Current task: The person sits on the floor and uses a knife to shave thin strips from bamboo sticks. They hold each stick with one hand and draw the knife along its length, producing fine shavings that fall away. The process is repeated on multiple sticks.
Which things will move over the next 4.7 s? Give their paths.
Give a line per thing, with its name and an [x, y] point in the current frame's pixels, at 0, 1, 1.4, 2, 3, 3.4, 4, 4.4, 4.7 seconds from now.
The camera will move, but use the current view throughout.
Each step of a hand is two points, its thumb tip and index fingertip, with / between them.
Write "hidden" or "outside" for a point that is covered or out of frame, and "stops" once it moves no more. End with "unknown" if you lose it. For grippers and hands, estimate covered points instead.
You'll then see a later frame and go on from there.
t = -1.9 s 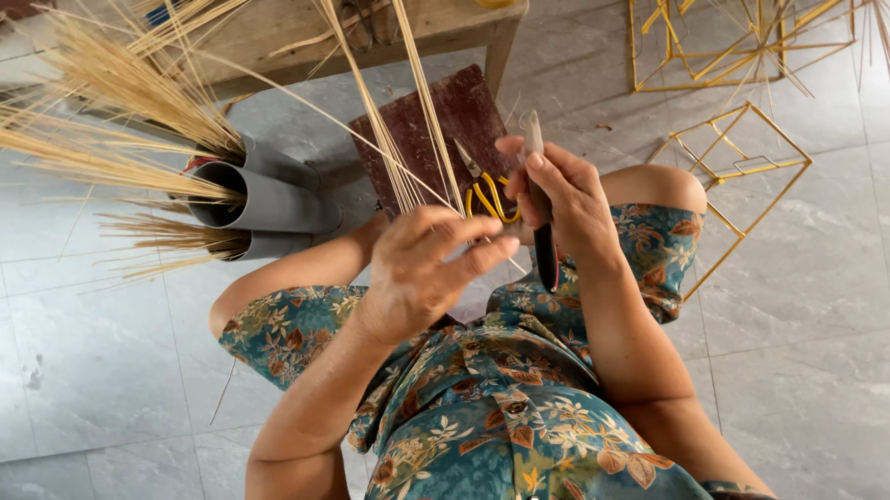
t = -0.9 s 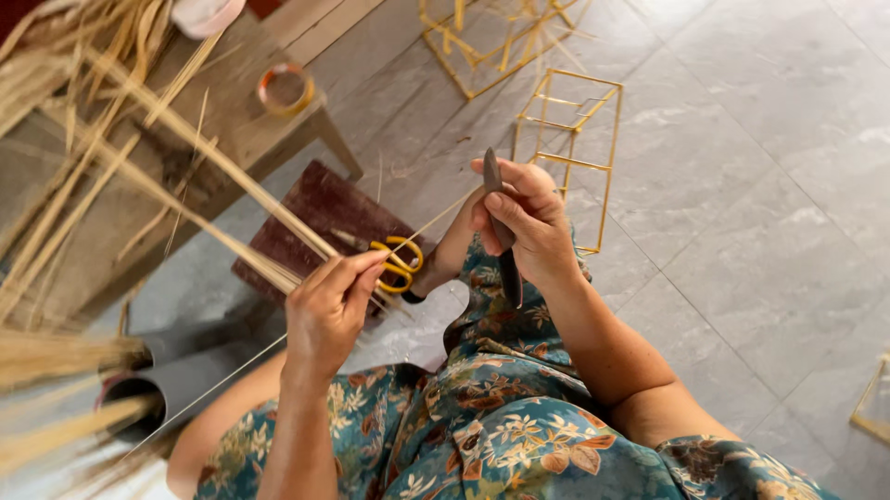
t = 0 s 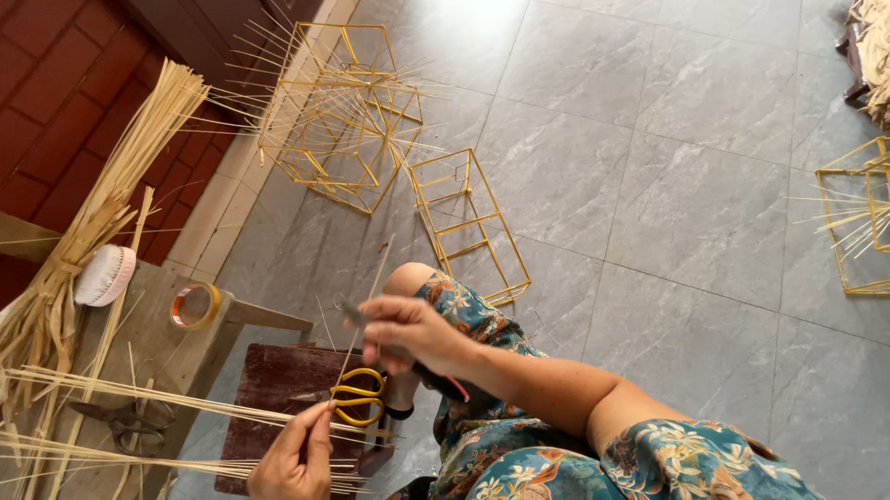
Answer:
black-handled knife: [406, 357] [423, 380] [411, 384] [426, 353] [397, 414] [415, 297] [424, 290] [405, 383] [433, 289]
thin bamboo stick: [334, 393] [360, 437] [370, 448] [337, 476] [354, 400] [357, 429] [356, 451] [364, 409] [358, 433]
left hand: [325, 424]/[325, 407] [359, 453]/[362, 436] [368, 464]/[373, 453] outside/[345, 499] [355, 484]/[358, 471] outside outside [355, 469]/[362, 463] outside/[349, 494]
right hand: [373, 327]/[355, 319] [379, 368]/[361, 358] [379, 375]/[362, 375] [387, 337]/[363, 322] [365, 406]/[360, 411] [383, 280]/[367, 275] [395, 265]/[381, 264] [379, 375]/[376, 379] [405, 267]/[390, 264]

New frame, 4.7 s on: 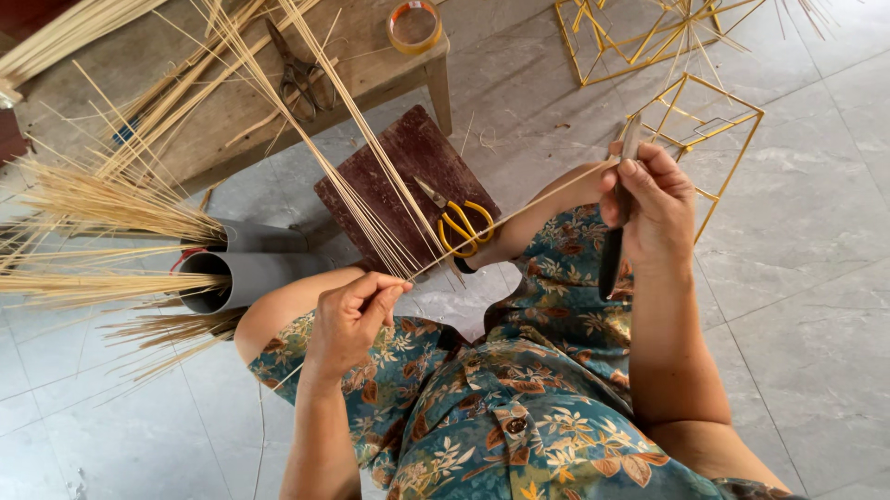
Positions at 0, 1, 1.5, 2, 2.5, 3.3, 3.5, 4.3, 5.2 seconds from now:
black-handled knife: [619, 208] [572, 219] [515, 244] [513, 241] [466, 249] [529, 227] [448, 273] [508, 252] [542, 226]
thin bamboo stick: [452, 254] [459, 225] [457, 215] [469, 201] [464, 194] [458, 216] [468, 181] [463, 220] [449, 233]
left hand: [400, 286]/[409, 286] [375, 288]/[386, 281] [394, 272]/[403, 263] [387, 286]/[397, 277] [398, 274]/[405, 267] [388, 286]/[396, 289] [398, 271]/[402, 276] [394, 283]/[398, 289] [381, 287]/[387, 293]
right hand: [619, 167]/[608, 151] [559, 169]/[548, 161] [492, 205]/[479, 200] [496, 199]/[484, 185] [451, 231]/[438, 222] [504, 190]/[492, 185] [432, 255]/[420, 247] [485, 214]/[475, 205] [525, 188]/[513, 171]

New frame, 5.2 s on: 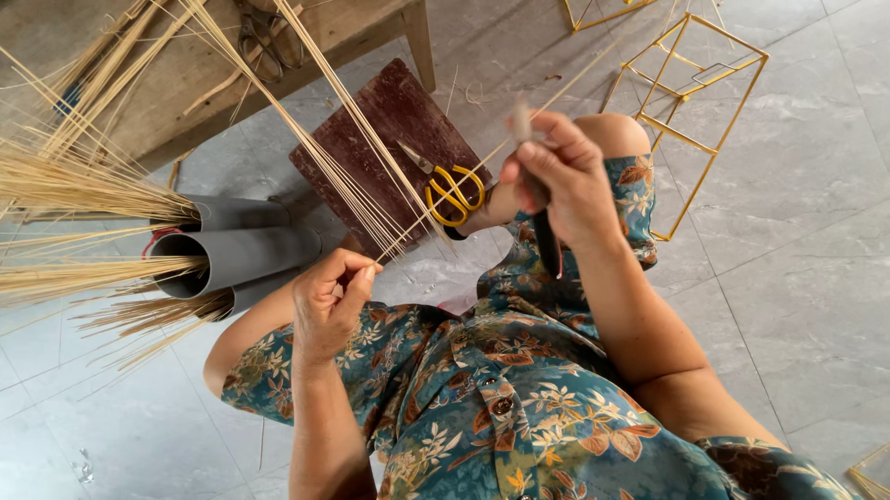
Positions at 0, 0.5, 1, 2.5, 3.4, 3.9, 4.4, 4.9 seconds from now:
black-handled knife: [537, 192] [549, 180] [478, 227] [602, 157] [563, 167] [547, 179] [513, 212] [499, 224]
thin bamboo stick: [438, 203] [413, 190] [438, 189] [278, 205] [285, 136] [304, 124] hidden hidden
left hand: [369, 263]/[376, 269] [289, 279]/[293, 276] [398, 242]/[400, 220] [281, 209]/[288, 199] [272, 108]/[273, 104] [284, 87]/[274, 81] [379, 127]/[370, 127] [362, 123]/[367, 128]
right hand: [518, 151]/[505, 132] [536, 136]/[525, 115] [459, 189]/[445, 174] [613, 97]/[603, 83] [554, 117]/[537, 107] [530, 137]/[515, 131] [498, 171]/[486, 177] [477, 186]/[469, 194]

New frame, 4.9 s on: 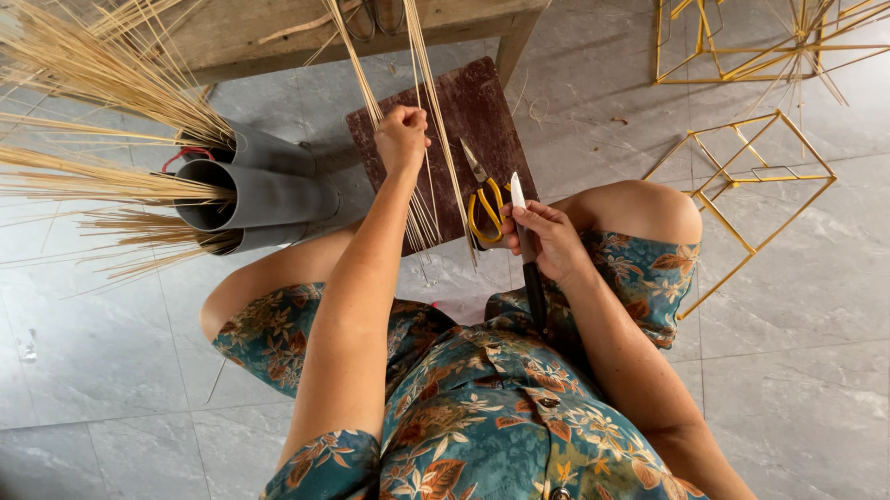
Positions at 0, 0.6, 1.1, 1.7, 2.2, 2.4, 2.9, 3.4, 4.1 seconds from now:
black-handled knife: [527, 250] [524, 257] [516, 261] [555, 261] [510, 278] [528, 274] [652, 271] [504, 336] [569, 327]
thin bamboo stick: [421, 118] [445, 120] [442, 105] [464, 139] [494, 218] [477, 239] [448, 278] [460, 304] [444, 316]
left hand: [424, 104]/[427, 110] [452, 112]/[453, 115] [439, 90]/[442, 91] [430, 180]/[435, 182] [445, 251]/[456, 248] [449, 256]/[458, 259] [403, 304]/[411, 304] [427, 327]/[436, 327] [421, 336]/[430, 336]
right hand: [518, 207]/[508, 211] [500, 221]/[489, 211] [484, 226]/[482, 236] [544, 231]/[542, 180] [494, 249]/[483, 223] [516, 242]/[507, 216] [661, 228]/[664, 193] [487, 311]/[474, 287] [565, 301]/[556, 263]

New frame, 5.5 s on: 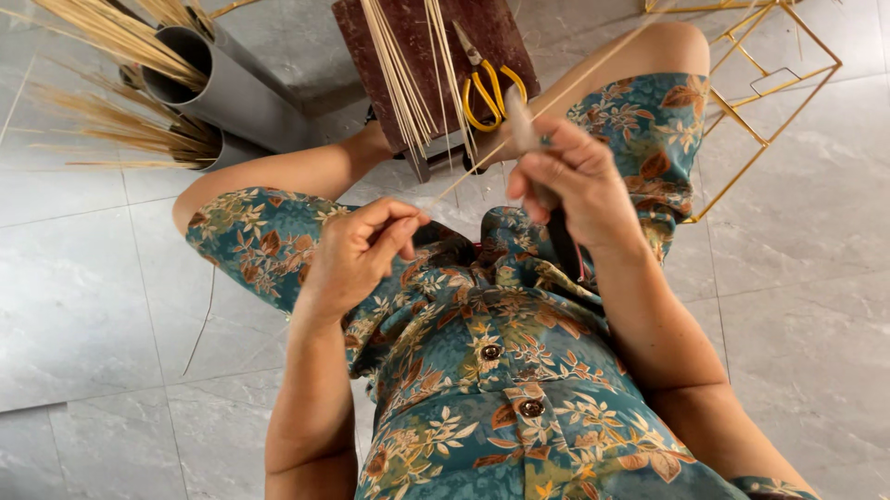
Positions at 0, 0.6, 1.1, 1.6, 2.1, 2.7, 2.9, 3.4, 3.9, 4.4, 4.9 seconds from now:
black-handled knife: [542, 187] [604, 156] [536, 209] [510, 210] [573, 190] [512, 207] [578, 170] [559, 182] [569, 174] [513, 209] [552, 190]
thin bamboo stick: [459, 182] [467, 176] [451, 174] [471, 177] [445, 160] [464, 171] [473, 164] [475, 173] [485, 160] stops
left hand: [410, 219]/[420, 221] [365, 243]/[375, 247] [411, 215]/[421, 218] [430, 213]/[440, 215] [388, 218]/[398, 222] [422, 204]/[431, 205] [394, 213]/[402, 214] [422, 209]/[432, 206] [401, 215]/[410, 217] [422, 207]/[429, 210] [405, 215]/[412, 216]
right hand: [530, 156]/[517, 127] [606, 117]/[602, 87] [524, 185]/[509, 149] [497, 184]/[489, 170] [554, 152]/[549, 111] [492, 182]/[483, 171] [569, 127]/[561, 110] [540, 146]/[530, 124] [558, 134]/[548, 118] [493, 184]/[478, 156] [537, 154]/[527, 136]

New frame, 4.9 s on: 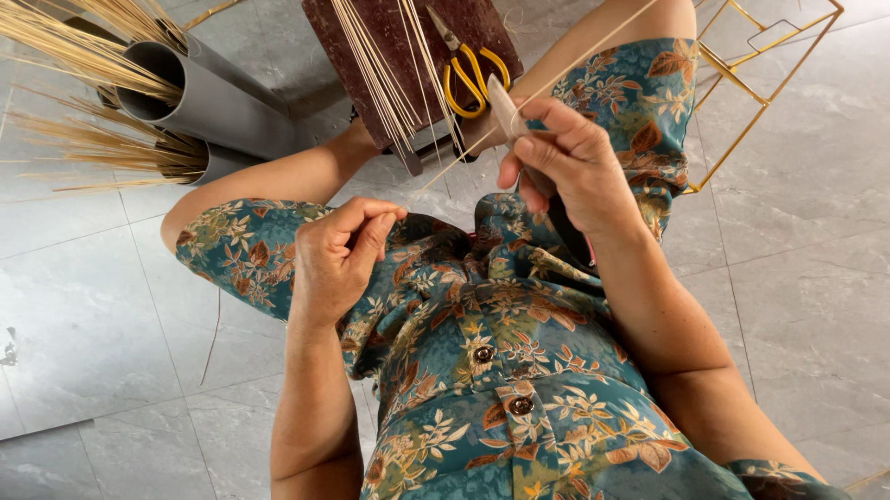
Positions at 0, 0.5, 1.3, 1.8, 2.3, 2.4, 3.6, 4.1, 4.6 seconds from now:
black-handled knife: [540, 174] [570, 152] [506, 189] [504, 187] [493, 199] [496, 197] [546, 159] [544, 182] [518, 174]
thin bamboo stick: [466, 154] [462, 145] [454, 156] [448, 162] [446, 166] [447, 167] [458, 174] [410, 151] [434, 166]
left hand: [391, 212]/[399, 213] [336, 228]/[346, 226] [433, 184]/[441, 171] [414, 198]/[425, 195] [429, 184]/[440, 172] [430, 183]/[441, 172] [415, 207]/[424, 199] [388, 190]/[399, 184] [408, 198]/[419, 194]
right hand: [521, 138]/[509, 120] [560, 115]/[549, 85] [487, 163]/[470, 134] [486, 161]/[466, 133] [475, 178]/[458, 144] [477, 175]/[459, 142] [536, 114]/[527, 118] [525, 143]/[531, 64] [498, 143]/[495, 64]

